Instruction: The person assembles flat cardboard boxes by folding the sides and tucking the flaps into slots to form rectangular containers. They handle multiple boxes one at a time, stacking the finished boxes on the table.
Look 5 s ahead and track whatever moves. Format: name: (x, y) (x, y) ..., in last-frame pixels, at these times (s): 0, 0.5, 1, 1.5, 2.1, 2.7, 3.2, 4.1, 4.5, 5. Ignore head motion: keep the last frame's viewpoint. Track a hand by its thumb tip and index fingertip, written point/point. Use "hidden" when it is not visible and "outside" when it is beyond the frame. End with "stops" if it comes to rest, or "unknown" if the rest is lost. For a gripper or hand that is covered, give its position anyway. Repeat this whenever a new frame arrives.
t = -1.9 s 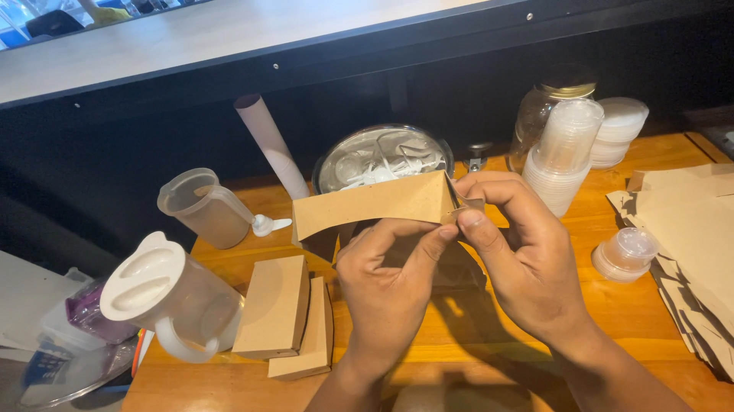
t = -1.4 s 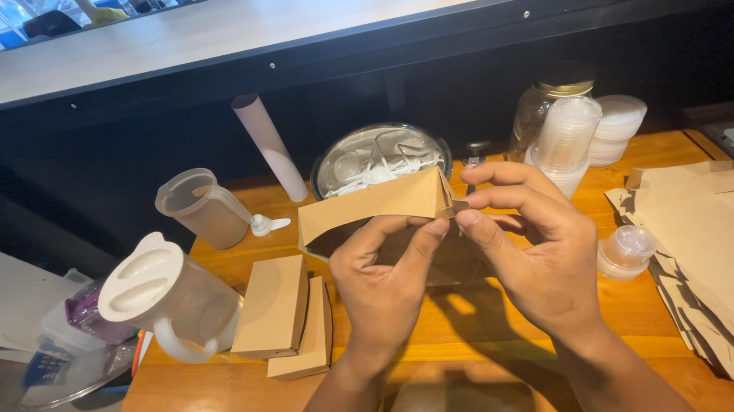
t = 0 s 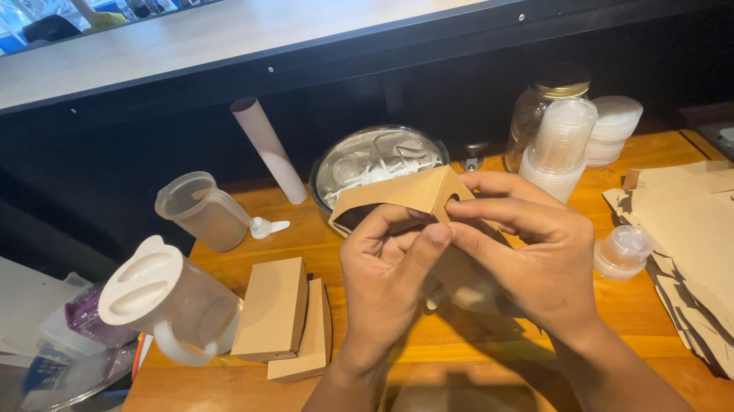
brown cardboard box: (401, 200) (410, 204) (427, 228) (450, 230) (435, 246) (401, 235) (409, 232) (396, 228) stops
left hand: (441, 228)/(434, 224) (418, 210)/(423, 236) (399, 206)/(410, 217) (464, 293)/(440, 228) (467, 258)/(442, 219) (461, 247)/(449, 226) (471, 245)/(440, 209) (449, 231)/(432, 222) (441, 225)/(431, 220) (442, 230)/(436, 232)
right hand: (450, 227)/(455, 205) (442, 247)/(463, 236) (479, 288)/(451, 284) (499, 287)/(522, 231) (518, 210)/(524, 206) (482, 217)/(491, 208) (488, 209)/(508, 195) (503, 252)/(501, 240) (486, 256)/(502, 264) (472, 237)/(506, 253)

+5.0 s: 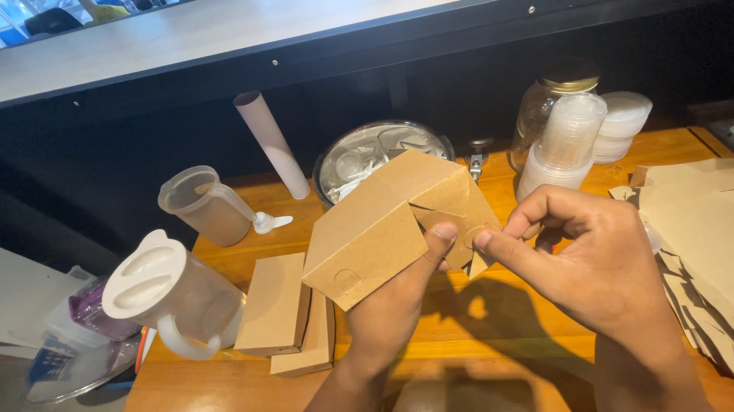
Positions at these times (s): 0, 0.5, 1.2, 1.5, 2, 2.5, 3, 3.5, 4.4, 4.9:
brown cardboard box: (399, 223) (400, 223) (391, 228) (397, 222) (431, 224) (464, 230) (413, 187) (406, 182) (472, 251) (469, 222)
left hand: (450, 227)/(443, 228) (450, 225)/(448, 249) (440, 220)/(430, 210) (443, 222)/(426, 200) (448, 222)/(437, 186) (470, 225)/(467, 204) (442, 223)/(409, 160) (430, 216)/(409, 163) (463, 224)/(465, 202) (472, 233)/(465, 200)
right hand: (479, 233)/(513, 250) (481, 232)/(513, 247) (478, 231)/(489, 232) (478, 226)/(487, 236) (486, 282)/(526, 205) (525, 175)/(491, 160) (460, 254)/(500, 236) (471, 247)/(472, 227) (495, 207)/(507, 206) (484, 212)/(506, 213)

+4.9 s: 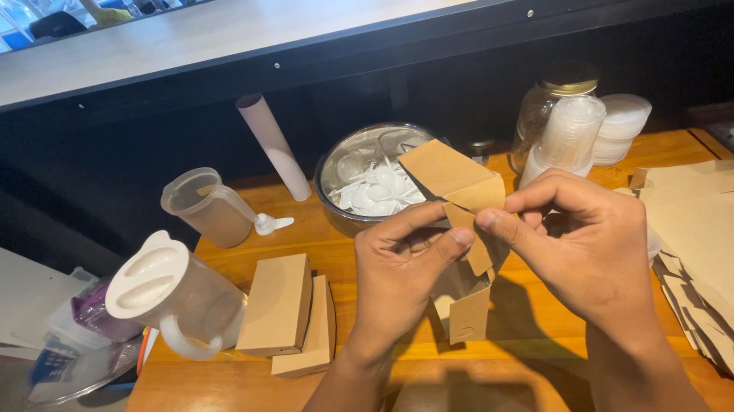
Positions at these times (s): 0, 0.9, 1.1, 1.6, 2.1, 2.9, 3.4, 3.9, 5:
brown cardboard box: (468, 223) (461, 234) (449, 222) (435, 231) (430, 235) (425, 205) (424, 206) (469, 219) (459, 250)
left hand: (471, 234)/(463, 201) (454, 221)/(441, 204) (430, 206)/(413, 198) (395, 197)/(379, 183) (410, 206)/(385, 185) (421, 212)/(412, 200) (422, 213)/(413, 201) (504, 275)/(507, 271) (431, 283)/(396, 214)
right hand: (482, 214)/(504, 215) (478, 234)/(497, 203) (447, 272)/(478, 198) (461, 272)/(449, 229) (453, 265)/(464, 250) (451, 228)/(477, 221) (458, 225)/(476, 224) (587, 185)/(504, 140) (512, 256)/(510, 208)

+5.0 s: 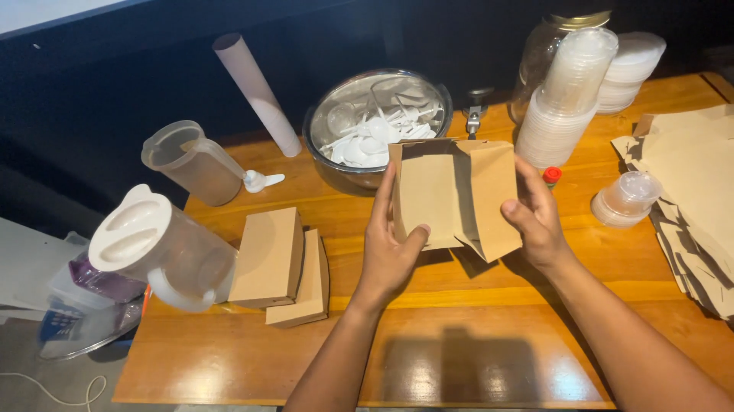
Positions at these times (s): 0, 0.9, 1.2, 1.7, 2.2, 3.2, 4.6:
brown cardboard box: (453, 197) (457, 200) (455, 203) (467, 200) (471, 201) (262, 217) (264, 243)
brown cardboard box: (267, 256) (267, 256) (267, 256) (267, 256) (267, 256) (267, 256) (276, 301)
brown cardboard box: (309, 286) (309, 286) (309, 286) (309, 286) (309, 286) (309, 286) (292, 307)
left hand: (423, 230)/(387, 159) (433, 246)/(410, 176) (429, 246)/(398, 173) (458, 259)/(431, 188) (466, 262)/(444, 198) (293, 268)/(242, 225) (257, 265)/(249, 255)
right hand: (507, 202)/(508, 153) (490, 215)/(504, 160) (494, 217)/(503, 162) (495, 207)/(506, 158) (485, 212)/(505, 165) (455, 237)/(435, 216) (297, 311)/(310, 271)

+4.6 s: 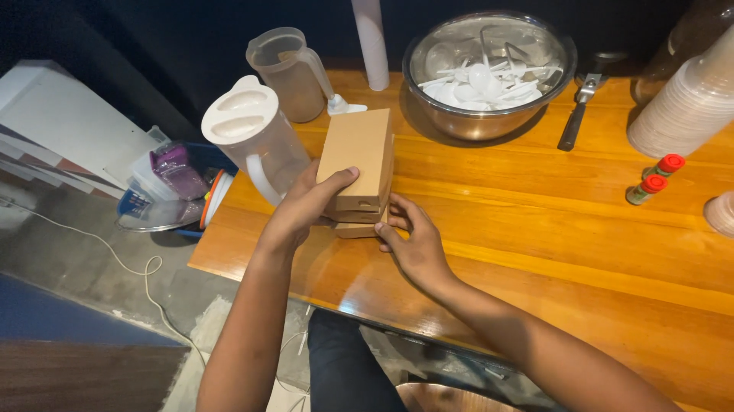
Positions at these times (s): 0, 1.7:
brown cardboard box: (358, 214) (382, 200)
brown cardboard box: (360, 229) (393, 211)
tall stack of clear plastic cups: (694, 97) (713, 81)
left hand: (366, 166)/(346, 163) (714, 160)/(680, 84)
right hand: (377, 227)/(393, 196) outside

